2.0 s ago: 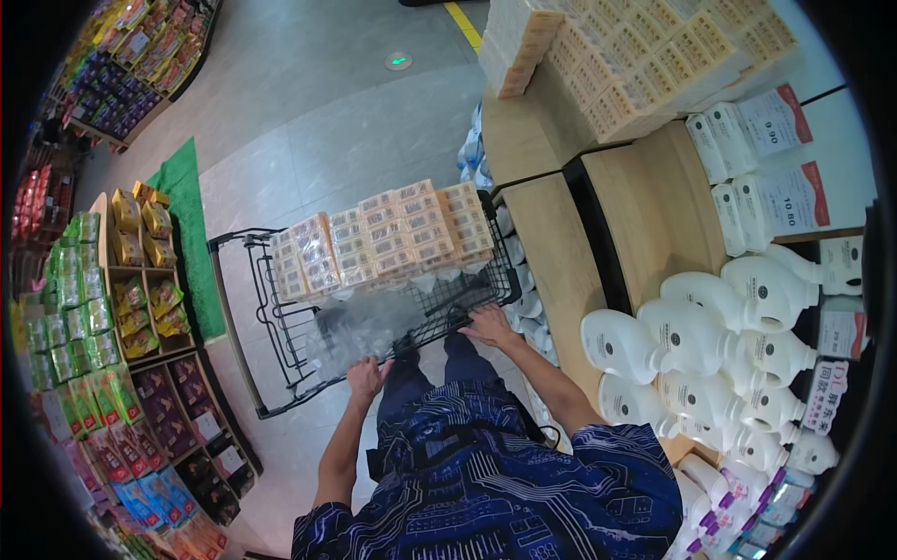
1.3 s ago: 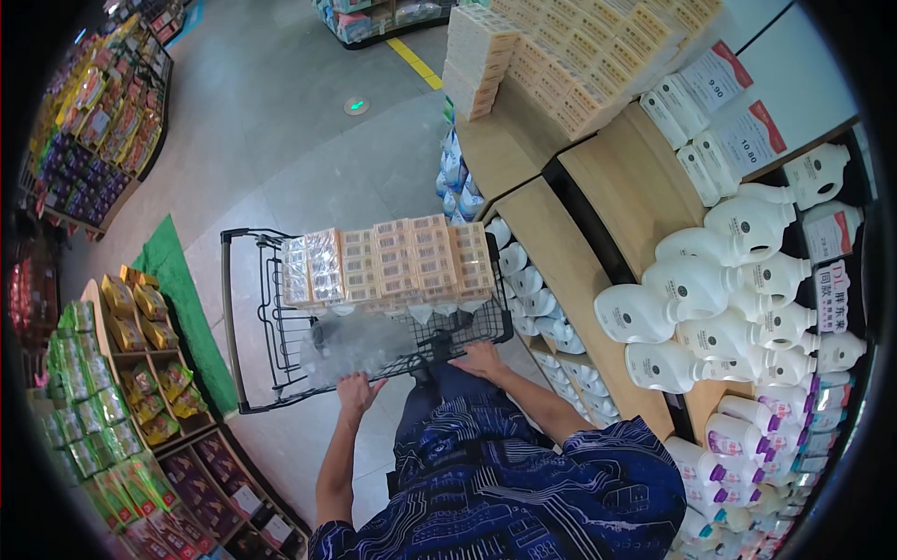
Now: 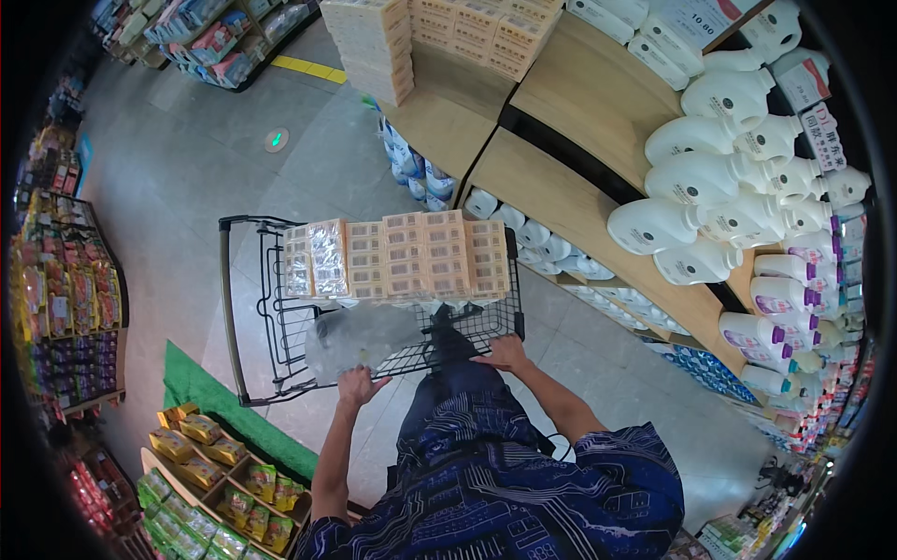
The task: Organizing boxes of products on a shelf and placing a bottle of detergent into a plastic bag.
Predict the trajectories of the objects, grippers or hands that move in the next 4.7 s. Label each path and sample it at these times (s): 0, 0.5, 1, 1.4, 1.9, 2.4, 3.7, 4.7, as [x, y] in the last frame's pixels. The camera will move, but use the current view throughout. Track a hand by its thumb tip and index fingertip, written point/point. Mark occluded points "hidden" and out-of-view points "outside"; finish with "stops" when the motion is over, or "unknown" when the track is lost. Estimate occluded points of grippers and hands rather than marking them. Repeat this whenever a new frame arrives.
black wire shopping cart: [373, 308] [373, 273] [381, 243] [379, 234] [369, 223] stops
beige soap multipack: [446, 252] [446, 252] [446, 252] [446, 252] [446, 252] [466, 228] [478, 225] [471, 227]
beige soap multipack: [405, 253] [405, 253] [405, 253] [405, 253] [405, 253] [405, 253] [405, 253] [434, 225]
left hand: [389, 379]/[366, 378] [362, 349]/[339, 339] [354, 313]/[334, 298] [351, 301]/[335, 287] [350, 178]/[339, 168] [375, 193]/[361, 158] [348, 151]/[340, 133] [448, 185]/[449, 150]
right hand: [472, 361]/[495, 347] [461, 352]/[473, 348] [440, 340]/[460, 337] [436, 285]/[468, 285] [441, 241]/[480, 237] [452, 245]/[482, 241] [479, 239]/[492, 245] [467, 249]/[483, 249]

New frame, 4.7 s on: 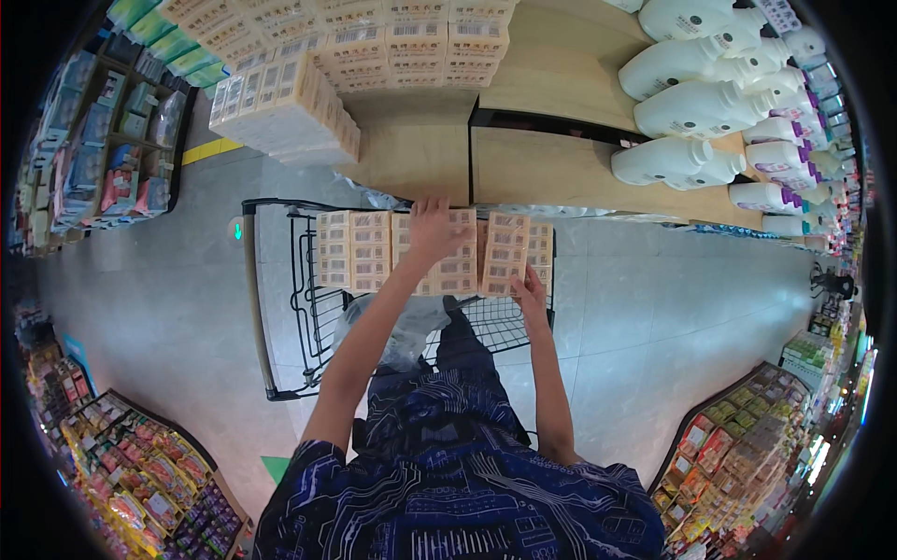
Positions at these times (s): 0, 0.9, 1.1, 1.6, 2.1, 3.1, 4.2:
beige soap multipack: [505, 253] [499, 180] [437, 154] [410, 146] [406, 135] stops
beige soap multipack: [457, 252] [390, 171] [374, 166] [378, 156] [373, 155] [373, 155] hidden
beige soap multipack: [412, 253] [412, 253] [412, 253] [412, 253] [415, 251] [469, 199] [450, 154]
beige soap multipack: [370, 251] [370, 251] [370, 251] [370, 251] [373, 249] [402, 248] [374, 149]
left hand: [466, 229]/[447, 192] [375, 179]/[376, 193] [368, 170]/[375, 183] [381, 176]/[386, 181] [391, 246]/[358, 219] [413, 279]/[396, 244] [370, 190]/[336, 167]
right hand: [513, 277]/[521, 262] [523, 205]/[517, 200] [458, 167]/[458, 167] [418, 171]/[426, 157] [416, 274]/[442, 246] [480, 212]/[490, 199] [445, 193]/[468, 175]

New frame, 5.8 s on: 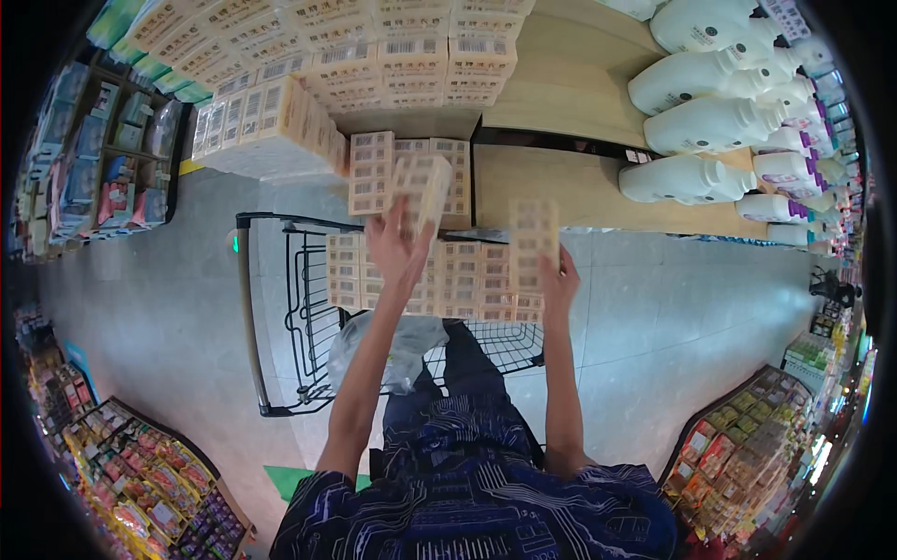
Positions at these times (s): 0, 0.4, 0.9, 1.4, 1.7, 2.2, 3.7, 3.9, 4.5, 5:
beige soap multipack: [422, 196] [421, 181] [415, 168] [410, 165] [410, 165] [410, 165] [410, 165] hidden hidden hidden
beige soap multipack: [534, 245] [468, 168] [463, 168] [453, 173] stops
beige soap multipack: hidden hidden [502, 282] [502, 282] [502, 282] [510, 279] [434, 169] [418, 164] [408, 163] [407, 167]
beige soap multipack: hidden [465, 280] [465, 280] [465, 280] [465, 280] [462, 280] [394, 242] [373, 184] [362, 166] [359, 167]
left hand: [427, 233]/[401, 204] [435, 200]/[400, 170] [421, 186]/[394, 156] [368, 284]/[334, 269] [364, 281]/[342, 269] [473, 285]/[455, 240] [396, 270]/[379, 233] [397, 213]/[373, 182] [379, 192]/[364, 160] [352, 268]/[331, 249]
right hand: [544, 260]/[559, 247] [465, 180]/[487, 171] [461, 186]/[475, 173] [526, 303]/[549, 293] [502, 300]/[520, 287] [523, 298]/[526, 286] [453, 177]/[457, 170] [423, 185]/[446, 170] [405, 198]/[433, 170] [526, 278]/[553, 271]

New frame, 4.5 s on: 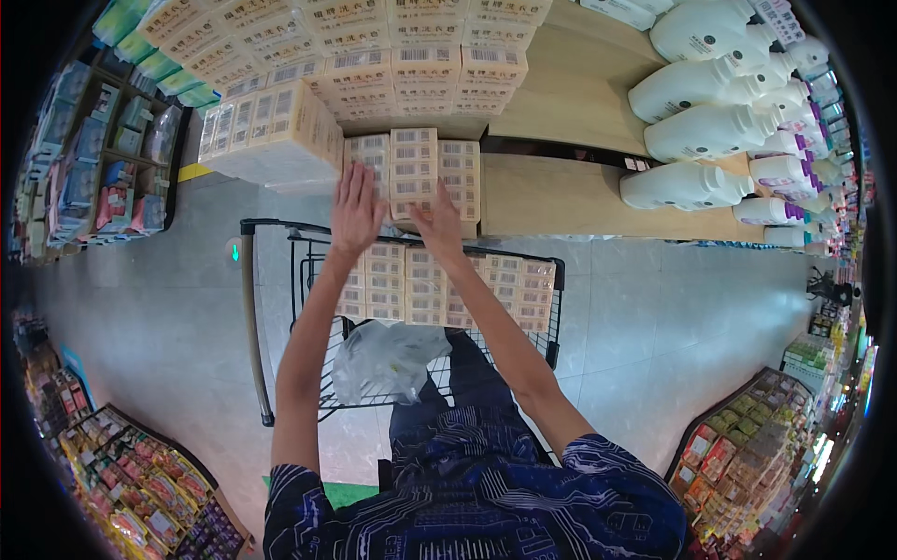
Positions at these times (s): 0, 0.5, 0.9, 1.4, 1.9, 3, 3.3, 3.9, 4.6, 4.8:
beige soap multipack: [537, 295] [537, 295] [534, 294] [533, 295] [515, 248] [462, 177] stops
beige soap multipack: [426, 286] [426, 286] [426, 286] [424, 288] [430, 315] [361, 171] stops
beige soap multipack: [385, 281] [385, 281] [385, 281] [385, 281] [385, 281] [385, 281] [389, 281] [406, 296] [427, 267] [394, 176]
left hand: [384, 200]/[368, 167] [356, 277]/[334, 257] [369, 292]/[341, 278] [435, 279]/[414, 248] [452, 326]/[449, 287] [370, 234]/[358, 217] [403, 268]/[382, 236] [427, 306]/[430, 270] [444, 294]/[397, 250] [421, 210]/[357, 168]
right hand: [410, 206]/[436, 177] [529, 284]/[555, 277] [529, 309]/[543, 302] [532, 309]/[543, 310] [526, 266]/[521, 265] [521, 257]/[547, 246] [520, 308]/[537, 300] [526, 307]/[548, 302] [520, 304]/[540, 304] [523, 306]/[543, 309]

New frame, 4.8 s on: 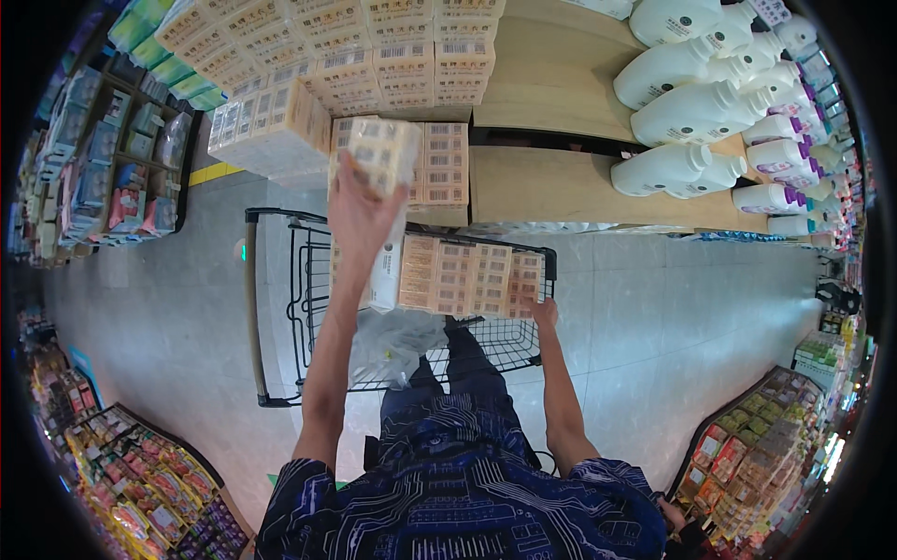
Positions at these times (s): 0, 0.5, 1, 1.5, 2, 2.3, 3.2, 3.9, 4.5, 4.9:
beige soap multipack: [380, 161] [404, 144] [400, 150] [395, 156] stops
beige soap multipack: [526, 284] [523, 284] [522, 285] [523, 288] [450, 158] stops
beige soap multipack: [341, 267] [341, 267] [341, 267] [341, 267] [341, 267] [337, 260] [356, 267] [345, 151] stops
beige soap multipack: [491, 281] [491, 281] [491, 281] [491, 281] [491, 281] [491, 281] [490, 277] [449, 151] [450, 144] [448, 142]
left hand: [405, 191]/[346, 155] [431, 160]/[380, 134] [425, 157]/[414, 126] [428, 176]/[412, 134] [415, 166]/[403, 133] [339, 267]/[319, 253] [356, 287]/[336, 277] [368, 175]/[332, 156] [373, 255]/[335, 237] [359, 210]/[335, 177]
right hand: [520, 296]/[541, 300] [515, 299]/[530, 298] [517, 297]/[534, 295] [523, 296]/[545, 297] [454, 177]/[474, 159] [477, 209]/[499, 195] [488, 288]/[505, 292] [442, 179]/[482, 160] [503, 262]/[530, 252] [419, 177]/[465, 135]

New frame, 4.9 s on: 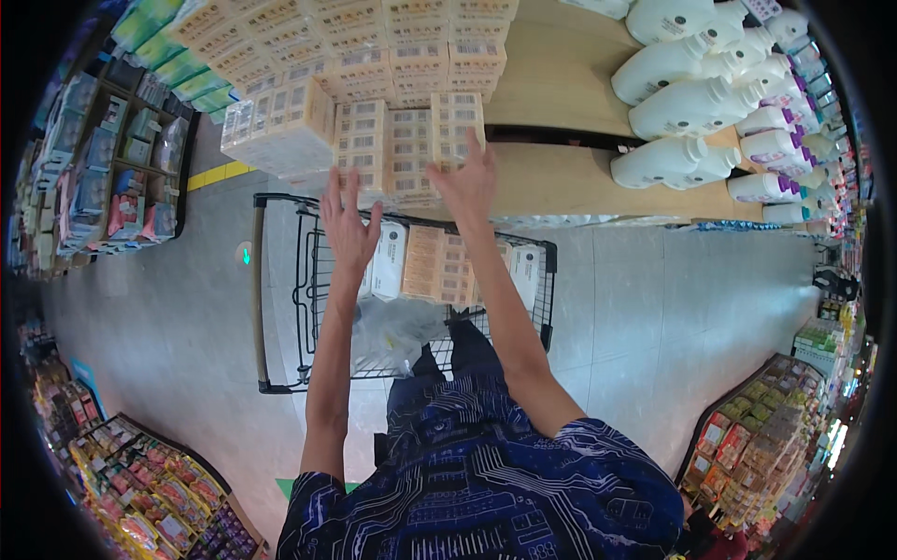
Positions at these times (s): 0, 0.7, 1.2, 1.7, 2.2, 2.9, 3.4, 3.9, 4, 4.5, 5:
beige soap multipack: [457, 137] [409, 146] stops
beige soap multipack: [494, 272] [494, 272] [494, 272] [495, 271] [521, 263] [480, 163] [459, 147] stops
beige soap multipack: [423, 262] [423, 262] [423, 262] [426, 263] [424, 274] [416, 292] [341, 140] [352, 134] [349, 137] [357, 134] [357, 130]
left hand: [372, 204]/[350, 172] [370, 210]/[353, 172] [438, 273]/[425, 256] [440, 274]/[413, 253] [447, 299]/[408, 264] [419, 321]/[398, 287] [363, 188]/[325, 156] [382, 169]/[339, 138] [381, 174]/[337, 141] [309, 153]/[320, 172] [351, 156]/[325, 145]
right hand: [431, 171]/[474, 131] [408, 176]/[438, 143] [498, 292]/[517, 290] [489, 288]/[508, 290] [529, 281]/[533, 284] [498, 179]/[500, 182] [457, 164]/[476, 144] [457, 159]/[480, 134] [467, 170]/[493, 150] [484, 250]/[495, 238] [489, 263]/[495, 253]

